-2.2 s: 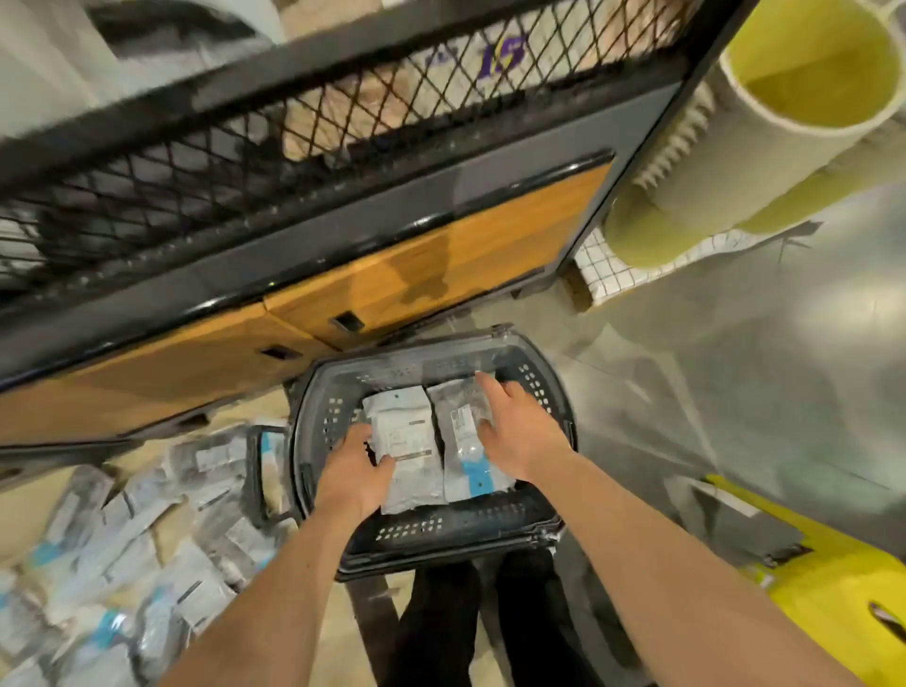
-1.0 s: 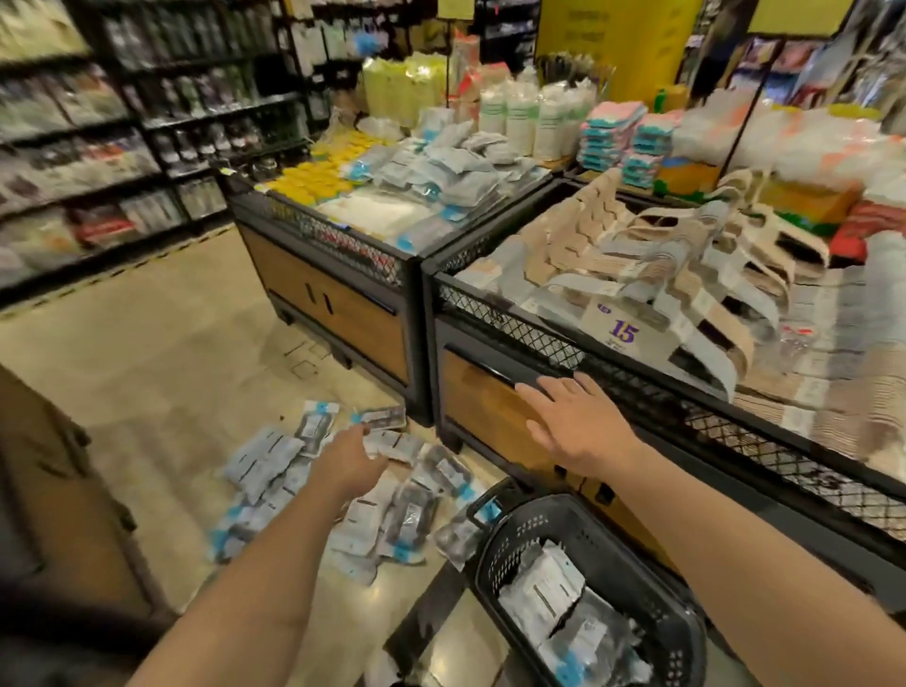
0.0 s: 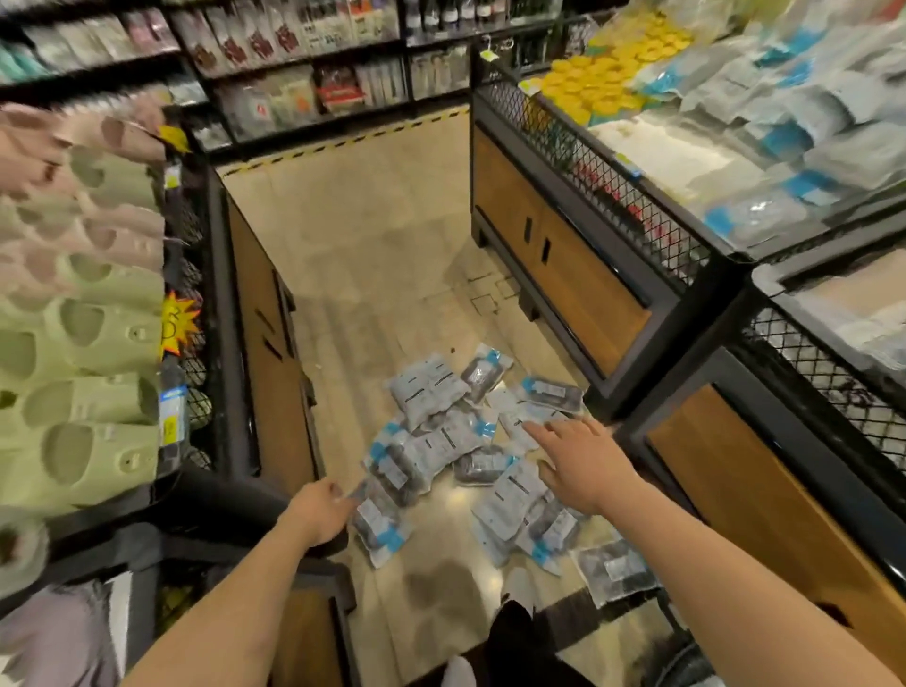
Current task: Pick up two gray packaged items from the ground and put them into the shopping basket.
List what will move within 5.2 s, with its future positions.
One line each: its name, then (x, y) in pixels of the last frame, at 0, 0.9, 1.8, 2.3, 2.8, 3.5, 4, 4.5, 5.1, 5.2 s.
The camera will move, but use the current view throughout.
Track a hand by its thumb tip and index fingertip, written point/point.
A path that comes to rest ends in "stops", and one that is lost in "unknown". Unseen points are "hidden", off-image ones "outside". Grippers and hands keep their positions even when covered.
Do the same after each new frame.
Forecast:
gray scourer packet with blue label: (375, 520) (375, 520) (364, 461) (349, 366) (401, 275) (477, 271) (625, 424) outside outside outside
gray scourer packet with blue label: (396, 469) (396, 469) (395, 457) (423, 365) (492, 294) (596, 317) (765, 547) outside outside outside
left hand: (359, 496)/(343, 506) (375, 532)/(369, 537) (381, 498)/(371, 508) (371, 440)/(355, 448) (410, 342)/(388, 356) (485, 322)/(471, 319) (595, 451)/(591, 440) outside outside outside
right hand: (535, 459)/(524, 418) (421, 477)/(419, 463) (402, 468)/(405, 443) (433, 384)/(441, 350) (504, 317)/(527, 260) (581, 335)/(652, 295) (748, 571)/(880, 587) outside outside outside

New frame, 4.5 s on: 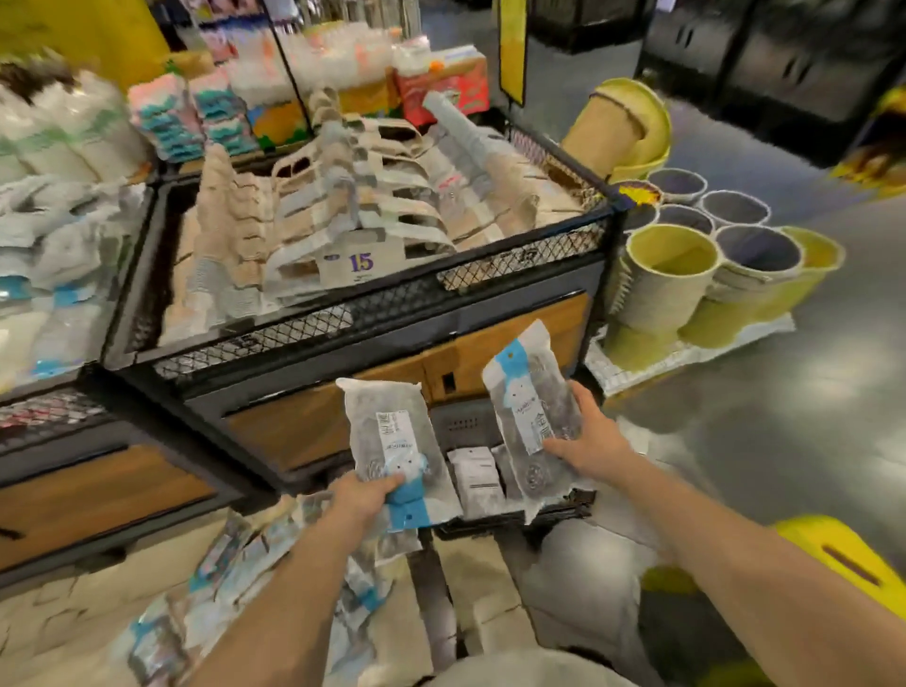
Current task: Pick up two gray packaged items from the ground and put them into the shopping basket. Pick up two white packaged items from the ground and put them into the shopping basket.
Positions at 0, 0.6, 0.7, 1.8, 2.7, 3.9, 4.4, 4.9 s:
gray scourer packet with blue label: (398, 450) (470, 433) (469, 434) (477, 477) stops
gray scourer packet with blue label: (535, 414) (624, 422) (619, 424) (530, 472) (520, 472) (520, 472) (520, 472) hidden
left hand: (410, 479)/(395, 479) (489, 429)/(470, 442) (483, 431)/(467, 441) (484, 472)/(476, 471) (449, 371)/(443, 371) outside outside outside
right hand: (542, 438)/(570, 377) (632, 418)/(656, 377) (624, 414)/(649, 380) (549, 450)/(556, 431) (527, 310)/(527, 291) (216, 554)/(194, 538) (152, 583)/(139, 566) (241, 624)/(240, 605)

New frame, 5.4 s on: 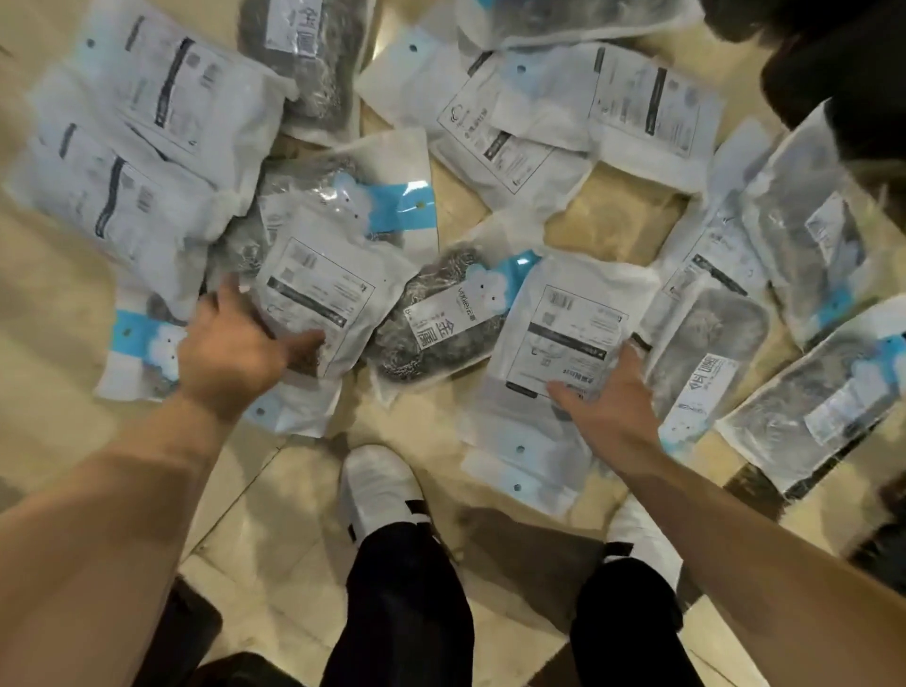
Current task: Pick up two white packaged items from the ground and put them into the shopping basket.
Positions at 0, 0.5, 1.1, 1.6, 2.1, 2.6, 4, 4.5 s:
white scourer packet: (320, 305) (310, 355) hidden hidden hidden hidden hidden outside
white scourer packet: (556, 357) (545, 378) hidden hidden hidden hidden hidden outside
left hand: (333, 337)/(248, 290) (338, 358)/(294, 341) unknown
right hand: (553, 387)/(605, 347) (550, 365)/(613, 328) unknown

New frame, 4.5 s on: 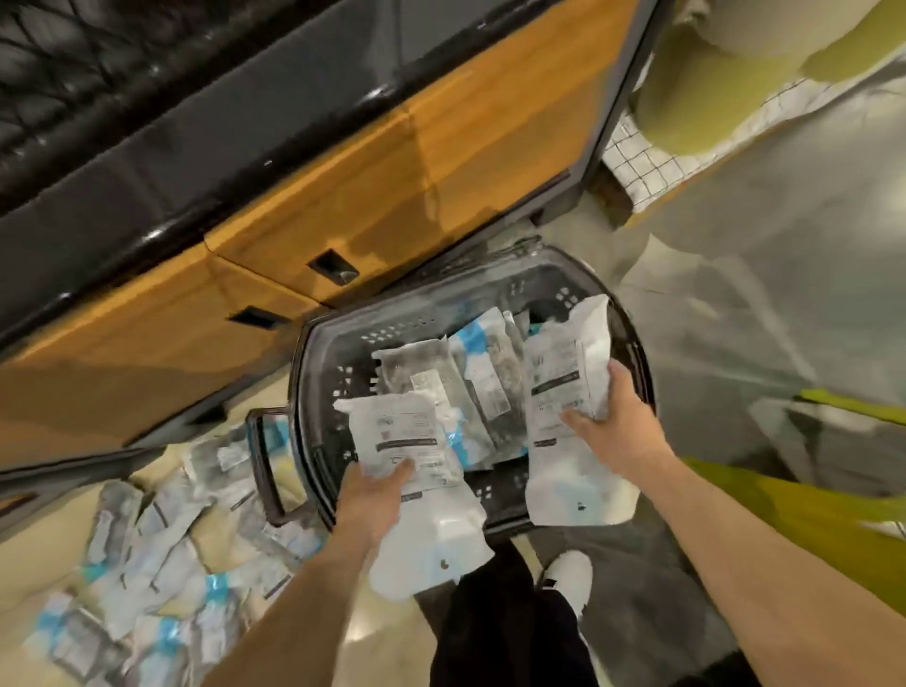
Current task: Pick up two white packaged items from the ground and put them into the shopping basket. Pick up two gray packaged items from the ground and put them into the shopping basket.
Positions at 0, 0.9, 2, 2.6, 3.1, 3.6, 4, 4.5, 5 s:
white scourer packet: (415, 489) (429, 413) stops
white scourer packet: (572, 415) (500, 387) (505, 406) stops
white scourer packet: (293, 597) (293, 597) (293, 597) (293, 597) (293, 597) (293, 597) (287, 587) (230, 646) outside
gray scourer packet with blue label: (289, 532) (289, 532) (289, 532) (289, 532) (289, 532) (289, 532) (287, 527) (237, 585) outside
left hand: (412, 460)/(391, 467) (409, 432)/(393, 422) outside outside outside (245, 662)/(237, 658) (294, 606)/(278, 616) (243, 653)/(233, 656) outside
right hand: (565, 412)/(603, 363) (533, 417)/(535, 366) unknown

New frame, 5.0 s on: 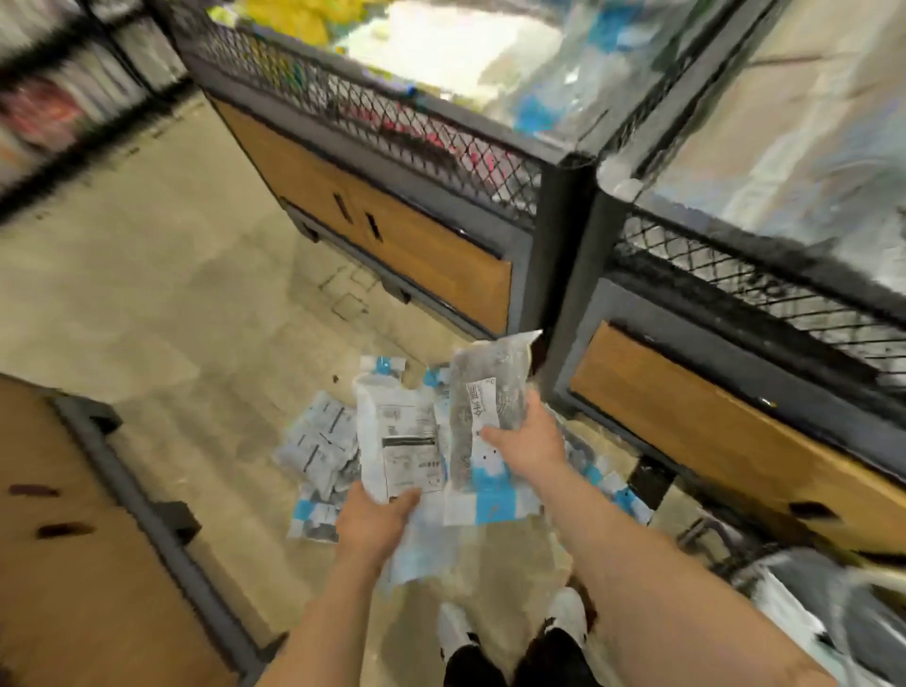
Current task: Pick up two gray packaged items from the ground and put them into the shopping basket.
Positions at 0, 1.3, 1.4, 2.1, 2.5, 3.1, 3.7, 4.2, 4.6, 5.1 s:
white scourer packet: (405, 475) (662, 575) (714, 622) outside outside outside (777, 670) stops
gray scourer packet with blue label: (488, 429) outside outside outside outside outside outside outside outside outside
left hand: (422, 492)/(396, 482) outside/(673, 618) outside/(737, 670) outside outside outside/(786, 684) outside/(781, 666) outside outside outside
right hand: (479, 427)/(511, 390) outside outside outside outside outside outside outside outside unknown

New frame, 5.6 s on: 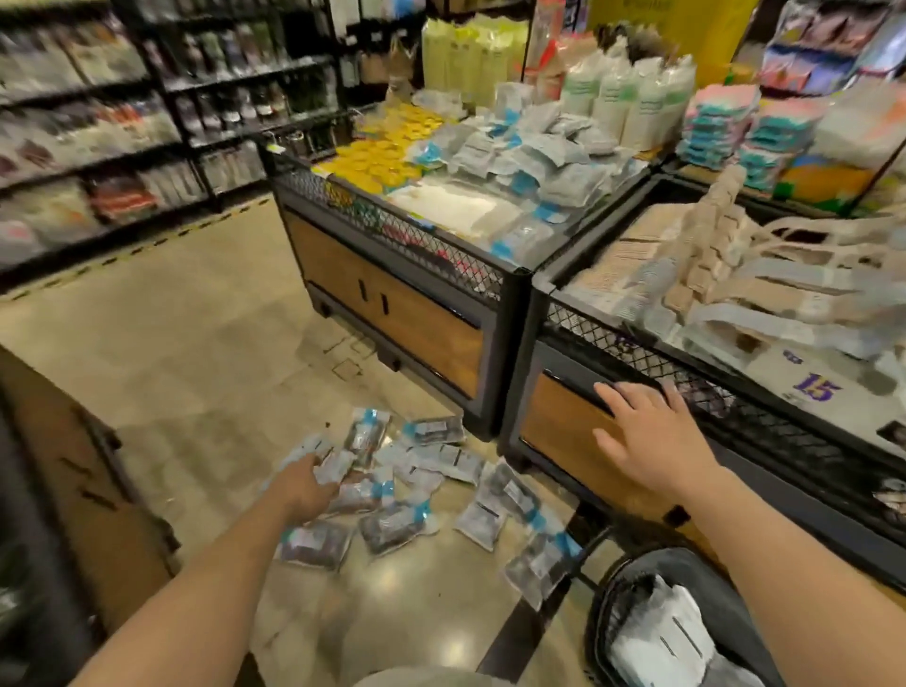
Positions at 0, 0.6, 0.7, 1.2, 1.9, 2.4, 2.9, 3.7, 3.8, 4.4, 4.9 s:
gray scourer packet with blue label: (314, 544) (314, 544) (314, 544) (314, 544) (305, 551) (263, 506) (243, 393) (377, 301) (396, 310) (521, 393) (650, 563)
gray scourer packet with blue label: (396, 524) (396, 524) (396, 524) (396, 524) (390, 534) (364, 461) (386, 341) (498, 344) (513, 361) (668, 554) outside
left hand: (340, 481)/(317, 460) (276, 534)/(257, 544) (287, 533)/(277, 550) (333, 557)/(321, 571) (323, 542)/(305, 561) (274, 504)/(253, 517) (253, 401)/(234, 402) (373, 308)/(361, 298) (389, 314)/(383, 305) (510, 406)/(506, 384) (652, 578)/(627, 541)
right hand: (595, 425)/(597, 376) (404, 410)/(402, 384) (394, 418)/(393, 396) (382, 518)/(383, 506) (381, 531)/(391, 521) (351, 454)/(369, 450) (385, 336)/(391, 328) (494, 325)/(533, 321) (509, 342)/(550, 337) (671, 534)/(732, 564) outside

